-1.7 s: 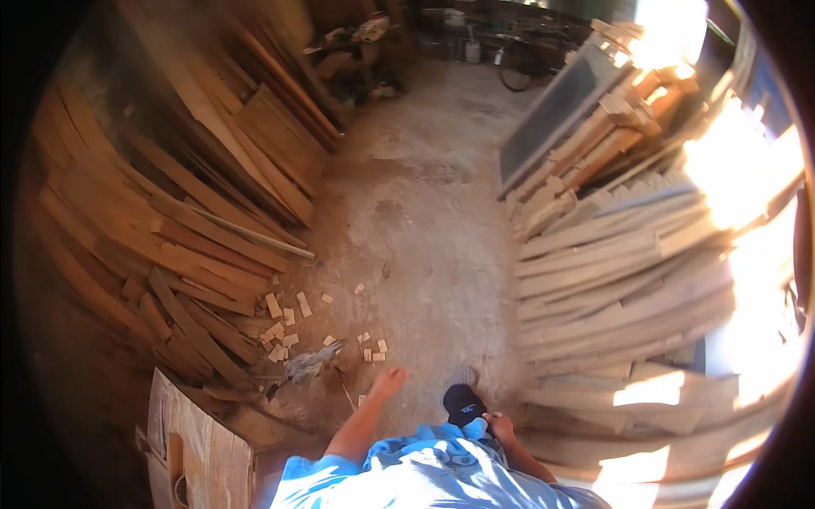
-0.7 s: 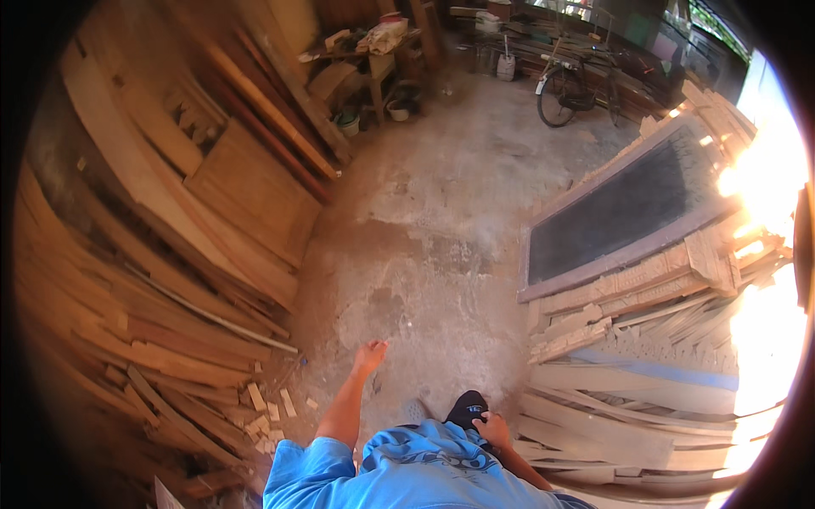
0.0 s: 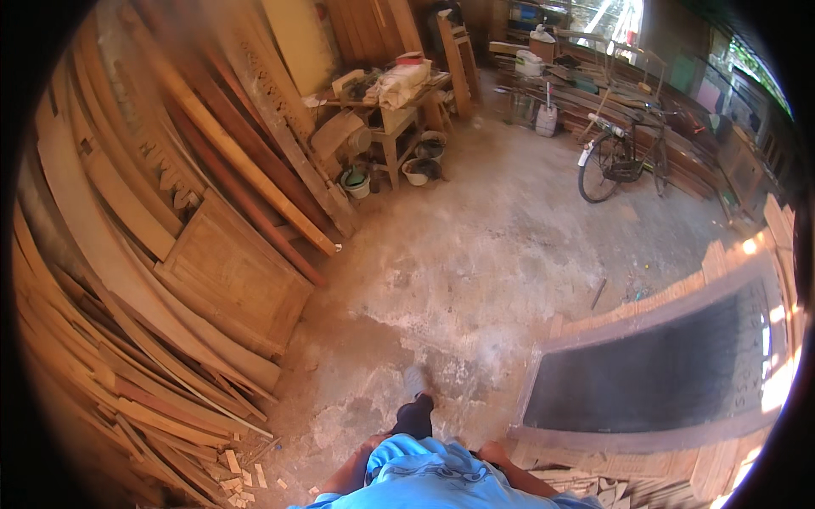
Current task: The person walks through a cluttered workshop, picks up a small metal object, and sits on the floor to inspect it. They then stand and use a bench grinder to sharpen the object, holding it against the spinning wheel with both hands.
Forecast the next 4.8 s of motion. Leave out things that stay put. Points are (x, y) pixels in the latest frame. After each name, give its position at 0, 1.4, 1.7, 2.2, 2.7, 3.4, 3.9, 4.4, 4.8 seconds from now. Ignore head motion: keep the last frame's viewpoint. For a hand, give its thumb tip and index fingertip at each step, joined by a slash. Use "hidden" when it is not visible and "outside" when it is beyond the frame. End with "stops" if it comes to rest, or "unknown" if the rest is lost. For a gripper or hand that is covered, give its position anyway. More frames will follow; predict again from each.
left hand: (395, 441)/(397, 442) (507, 225)/(491, 234) (538, 206)/(529, 210) (577, 180)/(575, 180) (616, 171)/(613, 181) (674, 174)/(670, 176) (678, 179)/(677, 180) (694, 174)/(694, 176) (714, 170)/(713, 171)
right hand: (476, 456)/(480, 454) (557, 243)/(558, 251) (590, 228)/(589, 236) (613, 248)/(610, 246) (675, 204)/(676, 209) (667, 240)/(668, 243) (709, 218)/(709, 220) (714, 211)/(715, 215) (717, 217)/(717, 218)

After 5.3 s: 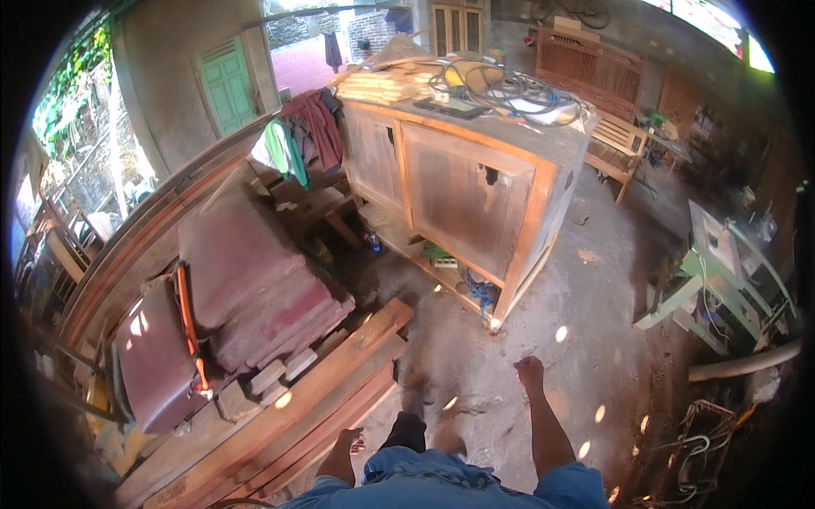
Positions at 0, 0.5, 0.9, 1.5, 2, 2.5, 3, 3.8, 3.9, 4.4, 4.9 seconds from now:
wooden cabinet door with a large chipped hole: (465, 204) (465, 204) (465, 192) (431, 195) (441, 221) (549, 292) (544, 283) (458, 141) stops
left hand: (365, 425)/(364, 436) (393, 195)/(394, 200) (400, 121)/(400, 129) (350, 160)/(348, 169) (395, 296)/(383, 283) (415, 383)/(413, 380) (365, 403)/(360, 409) (336, 346)/(350, 363) (339, 347)/(354, 359) (370, 354)/(373, 364) (354, 380)/(361, 390)
right hand: (515, 365)/(519, 369) (496, 390)/(499, 399) (491, 363)/(484, 374) (505, 393)/(498, 406) (464, 418)/(481, 412) (563, 403)/(565, 403) (585, 407)/(599, 409) (490, 325)/(492, 331) (479, 290)/(480, 293) (418, 174)/(425, 170) (371, 160)/(381, 158)

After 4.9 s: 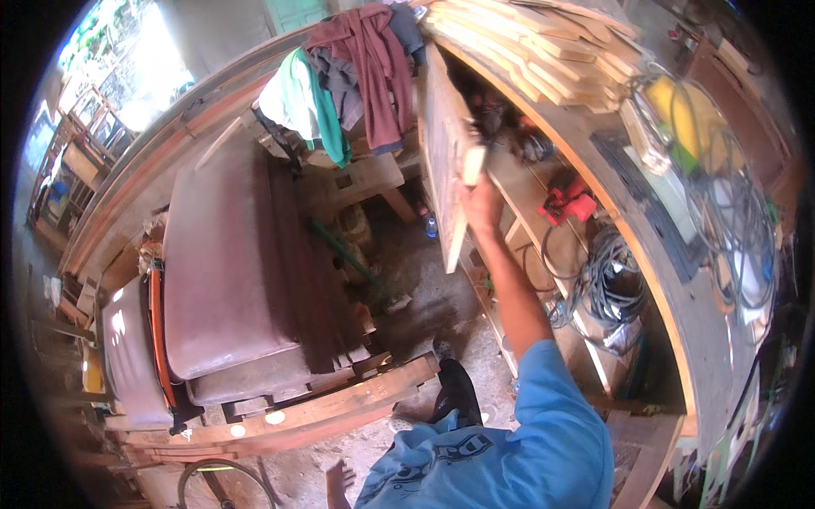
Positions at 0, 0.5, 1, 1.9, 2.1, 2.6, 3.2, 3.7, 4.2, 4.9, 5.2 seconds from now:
wooden cabinet door with a large chipped hole: (641, 452) (641, 452) (641, 452) (641, 452) (641, 452) (641, 452) outside outside (561, 374) (597, 335) (594, 405)
wooden cabinet door with a narrow slot hole: (448, 153) (395, 132) (387, 128) (454, 148) (475, 139) (486, 160) (486, 160) (486, 160) (486, 160) hidden hidden
corded trim router with a red band: (535, 144) (526, 131) (532, 155) (494, 370) (508, 400) (471, 485) outside outside outside outside outside
left hand: (340, 456)/(345, 460) (395, 196)/(360, 174) (364, 178)/(350, 171) (476, 186)/(467, 163) (525, 183)/(509, 158) (552, 222)/(546, 206) outside outside/(468, 481) (524, 282)/(541, 246) (596, 265)/(584, 224) (478, 469)/(500, 456)
right hand: (457, 180)/(476, 176) (545, 141)/(543, 149) (542, 138)/(537, 145) (508, 359)/(487, 352) (511, 400)/(499, 390) (466, 478)/(463, 470) outside outside outside outside outside

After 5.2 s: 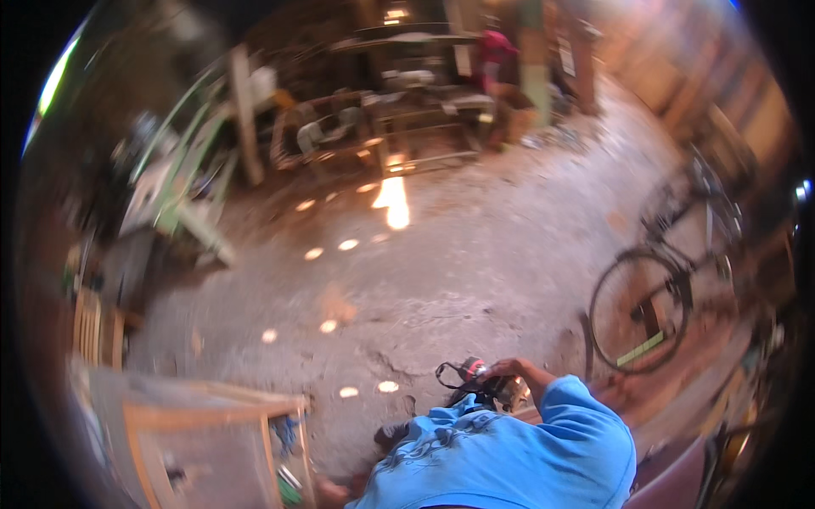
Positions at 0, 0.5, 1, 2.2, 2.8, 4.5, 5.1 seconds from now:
corded trim router with a red band: (490, 383) (565, 357) (619, 302) (661, 148) (668, 128) (616, 53) (586, 36)
left hand: (319, 434)/(299, 435) (414, 277)/(415, 295) (529, 212)/(530, 211) (622, 97)/(619, 98) (608, 110)/(609, 113) (602, 10)/(598, 2) (565, 36)/(562, 38)
right hand: (482, 380)/(488, 381) (559, 347)/(556, 356) (619, 292)/(614, 306) (658, 140)/(657, 149) (664, 121)/(664, 128) (615, 51)/(617, 56) (582, 34)/(584, 37)

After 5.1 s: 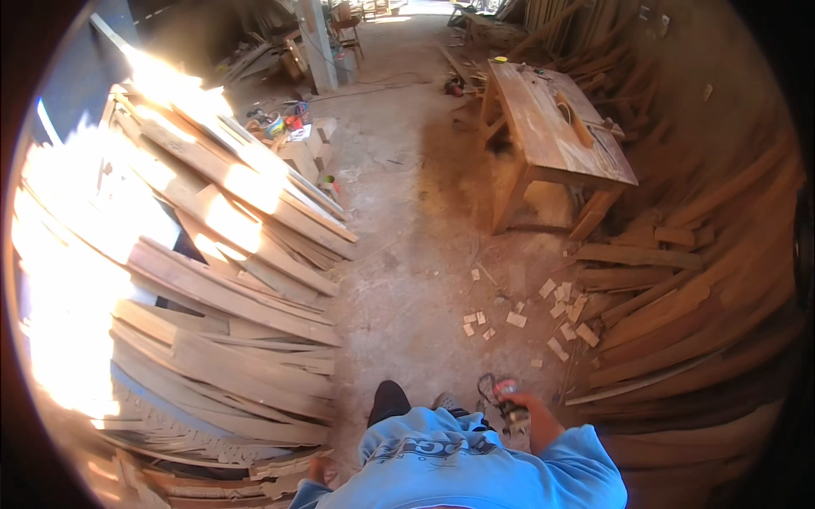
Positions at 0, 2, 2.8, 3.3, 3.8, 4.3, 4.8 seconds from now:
corded trim router with a red band: (512, 406) (370, 46) (355, 32) (354, 32) (349, 20) (343, 30) (339, 33)
left hand: (337, 458)/(332, 454) (374, 44)/(374, 45) (358, 30)/(355, 32) (357, 31)/(352, 32) (349, 18)/(346, 21) (337, 28)/(335, 32) (331, 32)/(331, 36)
right hand: (497, 399)/(506, 397) (385, 32)/(384, 34) (369, 24)/(366, 27) (361, 18)/(361, 17) (358, 24)/(351, 22) (355, 28)/(351, 29) (355, 35)/(356, 37)

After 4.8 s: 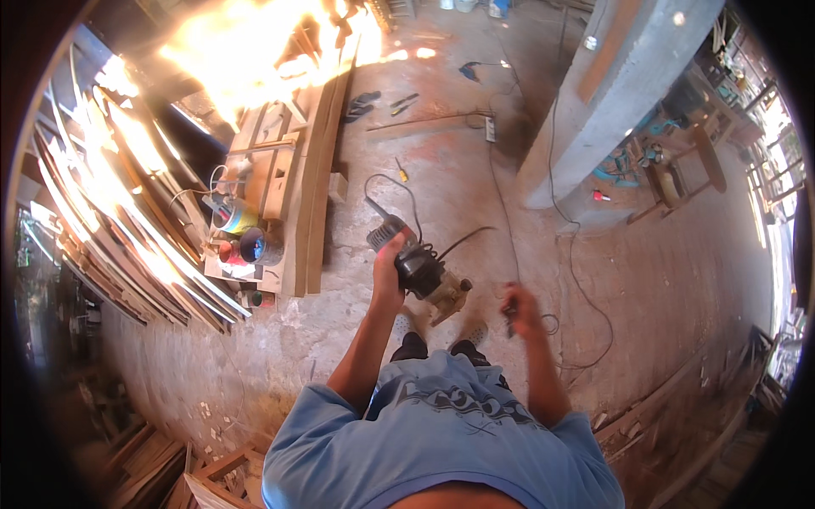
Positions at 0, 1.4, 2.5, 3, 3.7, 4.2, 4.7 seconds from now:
corded trim router with a red band: (415, 267) (481, 278) (498, 252) (479, 230) (495, 249) (428, 235) (473, 282)
left hand: (397, 236)/(405, 235) (493, 264)/(475, 231) (478, 223)/(483, 208) (442, 202)/(460, 192) (474, 226)/(481, 208) (424, 214)/(402, 201) (468, 268)/(464, 236)
right hand: (509, 297)/(505, 297) (510, 301)/(505, 289) (484, 262)/(478, 259) (452, 323)/(443, 314) (467, 292)/(456, 295) (506, 356)/(501, 344) (542, 241)/(542, 244)

